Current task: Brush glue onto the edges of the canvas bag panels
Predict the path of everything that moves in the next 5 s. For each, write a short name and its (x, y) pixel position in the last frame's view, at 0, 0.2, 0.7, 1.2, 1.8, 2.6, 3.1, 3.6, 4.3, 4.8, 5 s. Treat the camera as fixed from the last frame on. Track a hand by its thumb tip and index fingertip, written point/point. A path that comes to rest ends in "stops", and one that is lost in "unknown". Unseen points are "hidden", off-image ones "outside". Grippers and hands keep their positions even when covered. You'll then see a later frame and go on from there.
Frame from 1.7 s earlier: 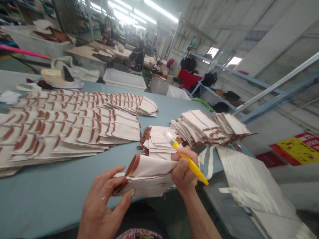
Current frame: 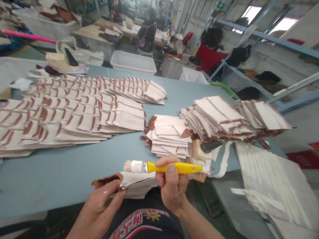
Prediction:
yellow-handled glue brush: (163, 167) (168, 182) (169, 191) (164, 183) (158, 172) (150, 171) (150, 188) (169, 225) (177, 231) (174, 205) (187, 206)
cream canvas bag panel with brown trim: hidden (131, 183) (114, 183) (117, 186) (105, 222) hidden hidden hidden hidden hidden hidden
left hand: (124, 190)/(127, 188) (122, 198)/(126, 198) (115, 201)/(119, 208) (110, 203)/(120, 197) (111, 211)/(119, 214) (118, 211)/(122, 210) (119, 204)/(122, 198) unknown
right hand: (171, 163)/(155, 168) (172, 173)/(160, 183) (165, 191)/(150, 200) unknown

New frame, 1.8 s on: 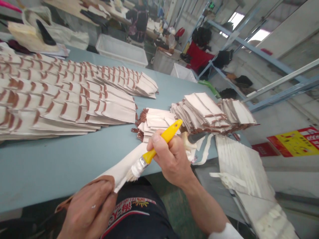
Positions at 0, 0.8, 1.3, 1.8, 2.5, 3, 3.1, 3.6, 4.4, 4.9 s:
yellow-handled glue brush: (155, 151) (145, 153) (150, 160) (167, 184) (172, 191) (169, 174) (180, 172) (163, 133) (164, 193) (149, 230)
cream canvas bag panel with brown trim: (120, 173) (118, 184) (127, 190) (127, 193) (126, 200) (125, 194) (126, 190) (132, 174) (122, 181) (124, 174)
left hand: (108, 191)/(115, 194) (115, 190)/(116, 192) (117, 183)/(118, 181) unknown
right hand: (146, 135)/(144, 153) (138, 140)/(140, 155) (159, 145)/(147, 158) (170, 193)/(155, 194) (164, 195)/(151, 196) (165, 174)/(154, 178) (176, 177)/(162, 177) (161, 130)/(149, 131) (156, 187)/(148, 193) outside

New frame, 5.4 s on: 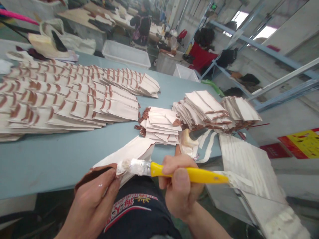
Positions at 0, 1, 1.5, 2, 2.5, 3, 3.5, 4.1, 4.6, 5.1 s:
yellow-handled glue brush: (149, 188) (153, 168) (150, 167) (155, 142) (144, 145) (151, 125) (156, 158) (141, 152) (147, 146) (159, 135)
cream canvas bag panel with brown trim: (125, 158) (125, 157) (131, 185) (140, 180) (130, 177) (133, 162) (132, 180) (133, 178) (128, 171) (132, 163)
left hand: (119, 178)/(124, 178) (114, 169)/(117, 171) (132, 179)/(130, 171) (126, 172)/(128, 165) (121, 168)/(126, 160) (118, 177)/(121, 181) (121, 175)/(118, 188) (124, 170)/(127, 165) (124, 171)/(128, 177) (120, 163)/(124, 175)

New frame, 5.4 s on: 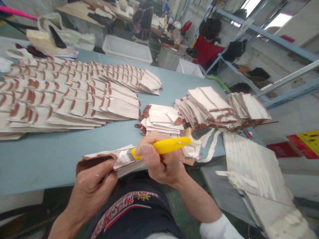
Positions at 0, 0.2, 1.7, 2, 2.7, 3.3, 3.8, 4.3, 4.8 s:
yellow-handled glue brush: (151, 149) (139, 184) (145, 144) (145, 133) (133, 137) (142, 132) (148, 122) (147, 134) (135, 181)
cream canvas bag panel with brown trim: (120, 163) (120, 158) (125, 161) (130, 162) (125, 173) (123, 159) (128, 151) (121, 159) (112, 154)
left hand: (111, 168)/(120, 173) (112, 168)/(119, 176) (112, 152)/(116, 161) (121, 155)/(120, 158) (115, 166)/(116, 163) (112, 155)/(118, 159) (124, 175)/(129, 171) (113, 163)/(116, 168) (104, 168)/(108, 178)
right hand: (128, 151)/(127, 165) (125, 177)/(124, 187) (149, 136)/(148, 145) (144, 125)/(141, 134) (124, 149)/(125, 153) (138, 131)/(132, 133) (146, 118)/(141, 122) (146, 125)/(145, 133) (122, 170)/(125, 181)

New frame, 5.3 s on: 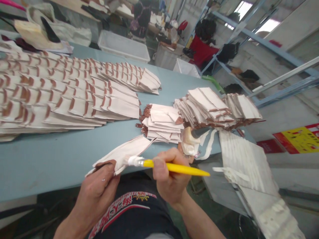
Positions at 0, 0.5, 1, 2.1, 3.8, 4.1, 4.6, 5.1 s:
yellow-handled glue brush: (165, 166) (158, 169) (159, 154) (149, 152) (153, 162) (138, 187) (157, 160) (150, 172)
cream canvas bag panel with brown trim: (122, 155) (126, 155) (128, 151) (129, 168) hidden (126, 153) (112, 148) (115, 150)
left hand: (114, 171)/(116, 183) (115, 172)/(117, 185) (120, 165)/(122, 175) (124, 171)/(126, 159) unknown
right hand: (148, 161)/(149, 174) (148, 160)/(153, 172) (146, 150)/(152, 161) (139, 153)/(138, 158) (141, 160)/(136, 165) (118, 183)/(117, 185) (142, 157)/(143, 161) (142, 161)/(142, 167)

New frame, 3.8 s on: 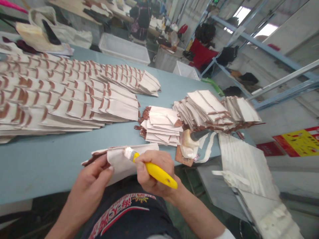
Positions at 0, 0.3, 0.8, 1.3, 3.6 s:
yellow-handled glue brush: (150, 168) (134, 194) (154, 166) (147, 179) (145, 139)
cream canvas bag panel with brown trim: hidden (124, 157) (110, 152) (113, 154) (86, 154)
right hand: (138, 166)/(132, 172) (114, 190)/(111, 193) (138, 163)/(139, 167) (138, 167)/(139, 173) (142, 132)/(143, 141)

